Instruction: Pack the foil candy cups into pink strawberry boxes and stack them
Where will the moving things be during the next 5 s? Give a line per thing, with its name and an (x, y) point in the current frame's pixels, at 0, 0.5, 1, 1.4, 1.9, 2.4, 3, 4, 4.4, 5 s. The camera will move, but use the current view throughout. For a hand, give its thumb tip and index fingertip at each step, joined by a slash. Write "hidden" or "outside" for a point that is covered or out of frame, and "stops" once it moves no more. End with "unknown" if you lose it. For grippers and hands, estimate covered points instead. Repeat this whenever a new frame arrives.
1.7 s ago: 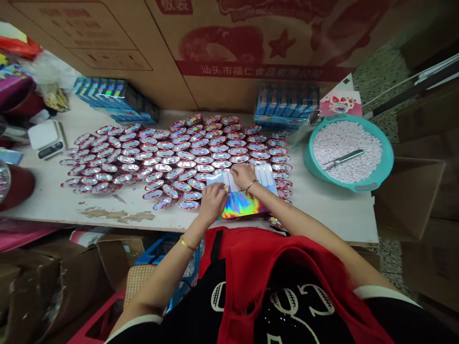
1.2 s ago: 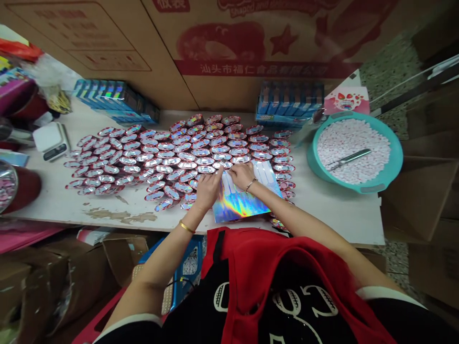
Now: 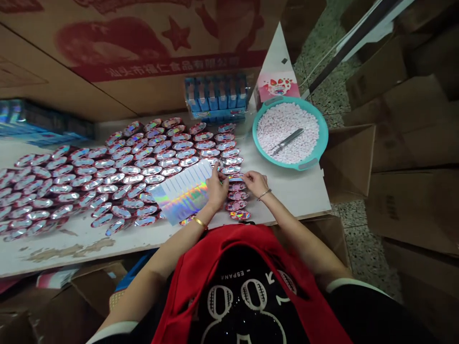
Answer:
holographic sticker sheet: (184, 192) (184, 192) (184, 192) (184, 192) (184, 192) (181, 194) (197, 202) (199, 191) (191, 190) (191, 190)
left hand: (227, 178)/(219, 161) (227, 178)/(222, 161) (231, 185)/(229, 187) (230, 185)/(230, 186) (227, 184)/(226, 176) (158, 199)/(154, 197) (155, 201)/(159, 196) (145, 212)/(129, 197) (175, 217)/(157, 200) (231, 199)/(222, 182)
right hand: (240, 175)/(244, 181) (243, 173)/(242, 170) (243, 179)/(241, 185) (245, 183)/(243, 187) (248, 184)/(249, 174) (184, 185)/(182, 172) (159, 188)/(165, 191) (163, 180)/(166, 180) (192, 212)/(200, 212) (247, 196)/(247, 199)

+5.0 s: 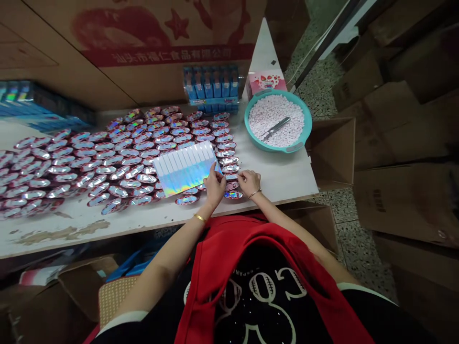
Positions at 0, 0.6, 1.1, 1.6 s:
right hand: (238, 175)/(238, 179) (238, 174)/(237, 177) (239, 176)/(237, 168) (241, 171)/(236, 180)

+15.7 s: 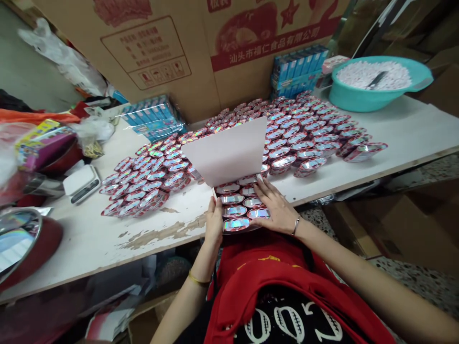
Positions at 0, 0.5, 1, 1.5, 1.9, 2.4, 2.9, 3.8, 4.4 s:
pink strawberry box: (240, 199) (240, 200) (240, 199) (241, 199) (241, 200) (241, 199) (251, 211) (248, 202) (252, 199)
left hand: (219, 197)/(217, 194) (223, 198)/(224, 194) (223, 197)/(224, 197) (224, 198)/(224, 198) (225, 199)/(226, 200) (219, 195)/(214, 189) (212, 195)/(225, 191) (244, 219)/(241, 191) (242, 219)/(244, 193)
right hand: (250, 219)/(253, 183) (250, 222)/(252, 184) (250, 222)/(252, 184) (250, 222)/(253, 185) (250, 222)/(252, 185) (249, 221)/(252, 185) (258, 206)/(254, 187) (278, 222)/(285, 190) (278, 220)/(283, 189)

